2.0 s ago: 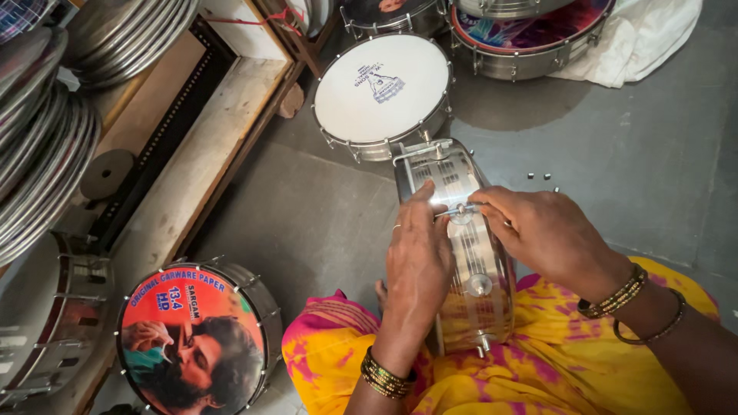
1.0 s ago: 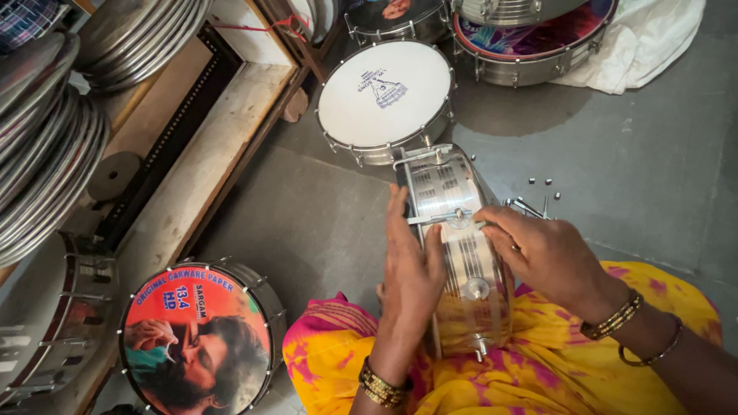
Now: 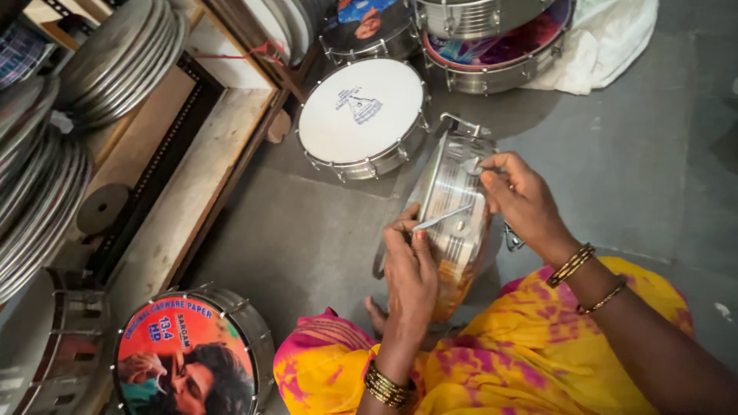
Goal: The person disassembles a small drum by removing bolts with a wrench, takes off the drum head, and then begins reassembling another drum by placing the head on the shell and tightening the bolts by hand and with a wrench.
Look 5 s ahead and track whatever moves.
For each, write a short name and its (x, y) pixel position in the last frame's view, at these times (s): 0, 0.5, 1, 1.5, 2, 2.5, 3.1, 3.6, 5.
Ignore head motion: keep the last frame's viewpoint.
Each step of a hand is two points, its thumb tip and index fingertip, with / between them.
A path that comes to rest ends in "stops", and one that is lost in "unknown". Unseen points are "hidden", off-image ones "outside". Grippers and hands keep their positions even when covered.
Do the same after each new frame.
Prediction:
steel drum shell: (457, 219) (455, 210) (442, 216) (432, 223) (406, 237) (415, 236) (431, 248) (415, 270) (401, 274)
drum head with cricketer print: hidden hidden hidden hidden hidden hidden (384, 244) (403, 309) (384, 310)
black drum hoop: (409, 207) (405, 199) (405, 193) (398, 189) (377, 201) (383, 202) (374, 228) (351, 284) (330, 290)
steel hook bolt: (444, 217) (470, 202) (487, 195) hidden hidden hidden hidden hidden hidden
steel hook bolt: (464, 123) (464, 123) (464, 123) (464, 123) (464, 123) (441, 153) (396, 152) (352, 208) (339, 224)
left hand: (417, 229)/(414, 226) (458, 211)/(442, 203) (421, 196)/(396, 198) (403, 201)/(382, 197) (363, 235)/(347, 226) (370, 234)/(353, 224) (417, 260)/(377, 252) (361, 234)/(326, 211) (320, 251)/(309, 240)
right hand: (482, 177)/(479, 170) (490, 180)/(484, 174) (485, 176)/(478, 175) (534, 206)/(536, 207) (502, 186)/(498, 188) (462, 167)/(464, 165) (417, 147)/(415, 142) (363, 198)/(357, 191) (360, 207)/(340, 196)

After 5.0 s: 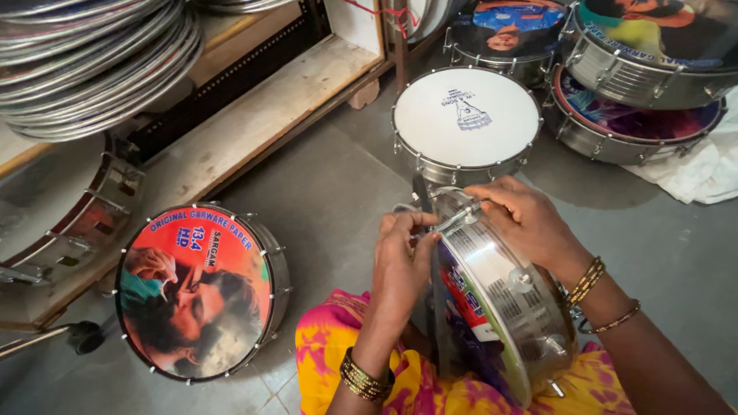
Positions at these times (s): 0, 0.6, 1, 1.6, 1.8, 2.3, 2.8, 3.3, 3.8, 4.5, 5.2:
steel drum shell: (507, 294) (519, 295) (517, 292) (534, 292) (533, 293) (536, 295) (536, 279) (558, 286) (589, 287) (615, 267) (603, 277)
drum head with cricketer print: (473, 320) (480, 320) (476, 319) (485, 311) (484, 312) (487, 314) (491, 311) (508, 313) (520, 294) (521, 275) (497, 268)
black drum hoop: (429, 277) (436, 279) (434, 278) (441, 278) (441, 279) (443, 281) (442, 264) (461, 260) (485, 263) (494, 268) (483, 267)
steel hook bolt: (457, 217) (463, 214) (491, 201) (507, 188) (509, 188) (515, 179) hidden hidden hidden hidden hidden
left hand: (435, 234)/(430, 218) (457, 233)/(430, 201) (456, 238)/(434, 205) (464, 235)/(473, 209) (464, 238)/(472, 215) (465, 240)/(476, 216) (463, 233)/(476, 211) (477, 229)/(490, 213) (518, 215)/(524, 199) (600, 262)/(569, 219) (492, 354)/(498, 320)
right hand: (483, 209)/(467, 189) (486, 209)/(474, 203) (508, 196)/(496, 200) (525, 173)/(517, 174) (528, 170)/(517, 171) (514, 159)/(501, 152) (568, 187)/(564, 178) (581, 252)/(577, 245) (623, 271)/(587, 262) (662, 271)/(641, 279) (648, 273)/(653, 292)

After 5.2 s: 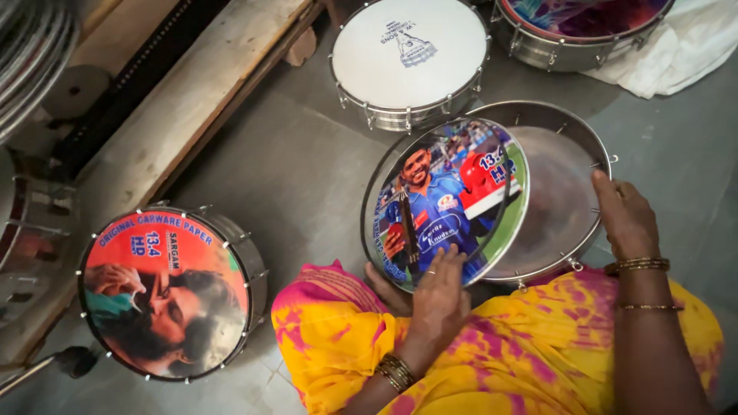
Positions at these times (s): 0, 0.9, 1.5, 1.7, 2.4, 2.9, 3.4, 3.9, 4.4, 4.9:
steel drum shell: (548, 194) (484, 198) (428, 197) (424, 202) (418, 205) stops
drum head with cricketer print: (450, 205) (271, 177) (251, 176) (245, 187) (248, 194) stops
black drum hoop: (436, 207) (215, 199) (194, 202) (197, 203) (195, 217) (201, 213) stops
small open-ended wrench: hidden hidden hidden hidden hidden (585, 190) (614, 215) stops
left hand: (458, 289)/(458, 256) (238, 242)/(223, 237) (241, 239)/(224, 241) (244, 237)/(233, 243) (253, 239)/(217, 235) stops
right hand: (598, 175)/(607, 191) (568, 190)/(577, 186) (500, 163)/(508, 176) (493, 179)/(502, 199) (583, 195)/(576, 183) (591, 199)/(582, 191) (554, 237)/(509, 195) (550, 223)/(521, 200) (539, 221)/(521, 183) (516, 226)/(542, 205)

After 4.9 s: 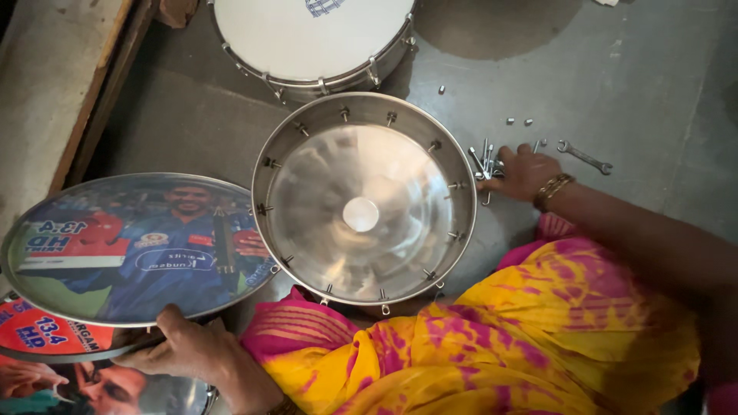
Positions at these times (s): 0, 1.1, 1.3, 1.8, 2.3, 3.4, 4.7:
drum head with cricketer print: (138, 249) (151, 240) (155, 243) (170, 244) (146, 275) (135, 246) (152, 238)
black drum hoop: (75, 314) (80, 286) (93, 285) (116, 277) (97, 313) (64, 294) (85, 290)
bunch of hook bolts: (488, 165) (478, 145) (474, 152) hidden hidden (381, 197) (381, 197)
left hand: (167, 311)/(111, 317) (176, 292)/(138, 298) (178, 290)/(140, 298) (193, 283)/(165, 288) (176, 301)/(134, 317) (175, 293)/(130, 300) (183, 287)/(142, 293)
right hand: (482, 189)/(506, 157) (485, 179)/(497, 157) (486, 183)/(494, 162) (471, 179)/(474, 164) unknown

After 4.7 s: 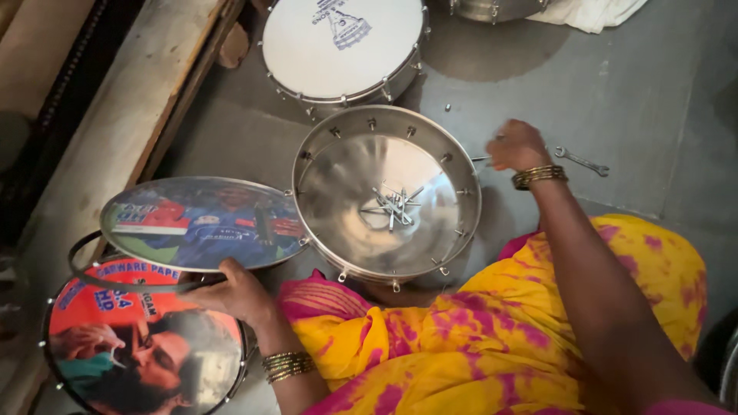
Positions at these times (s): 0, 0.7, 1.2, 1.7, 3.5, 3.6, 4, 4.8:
steel drum shell: (385, 194) (385, 194) (385, 194) (385, 194) (385, 194) (385, 194) (383, 204) (355, 208)
drum head with cricketer print: (203, 224) (204, 225) (209, 220) (208, 215) hidden hidden (211, 224) (203, 196)
black drum hoop: (150, 259) (152, 267) (157, 261) (107, 225) hidden hidden (106, 244) (145, 221)
left hand: (223, 266)/(191, 268) (220, 268)/(187, 272) (221, 266)/(177, 277) (216, 250)/(173, 267) unknown
right hand: (489, 151)/(497, 154) (475, 123)/(475, 124) (528, 130)/(533, 125) (470, 128)/(471, 123) (476, 175)/(475, 175) (490, 169)/(489, 167) (458, 135)/(467, 122) (399, 222)/(409, 185)

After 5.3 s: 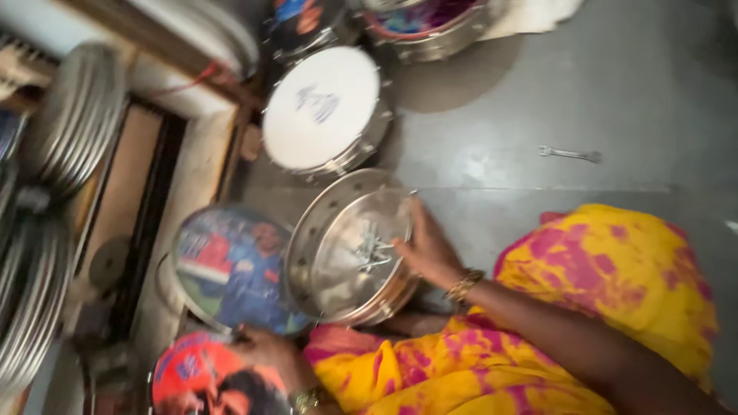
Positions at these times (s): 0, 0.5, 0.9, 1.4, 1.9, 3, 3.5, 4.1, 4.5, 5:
steel drum shell: (352, 248) (385, 238) (359, 244) (290, 237) hidden (227, 327) stops
drum head with cricketer print: (236, 271) (214, 267) (120, 294) (71, 350) (126, 325) (228, 254) (240, 251) stops
black drum hoop: (202, 294) (159, 346) outside outside outside outside outside outside outside (199, 281)
left hand: (241, 322)/(230, 328) (208, 356)/(209, 359) outside outside outside outside outside outside outside (167, 348)/(174, 344)
right hand: (393, 244)/(414, 198) (444, 223)/(455, 206) (410, 232)/(417, 210) (312, 231)/(337, 214) (234, 229)/(230, 228) (259, 301)/(234, 305) (279, 307)/(254, 300) (309, 292)/(305, 270) (258, 303)/(255, 309) (261, 224)/(255, 224)

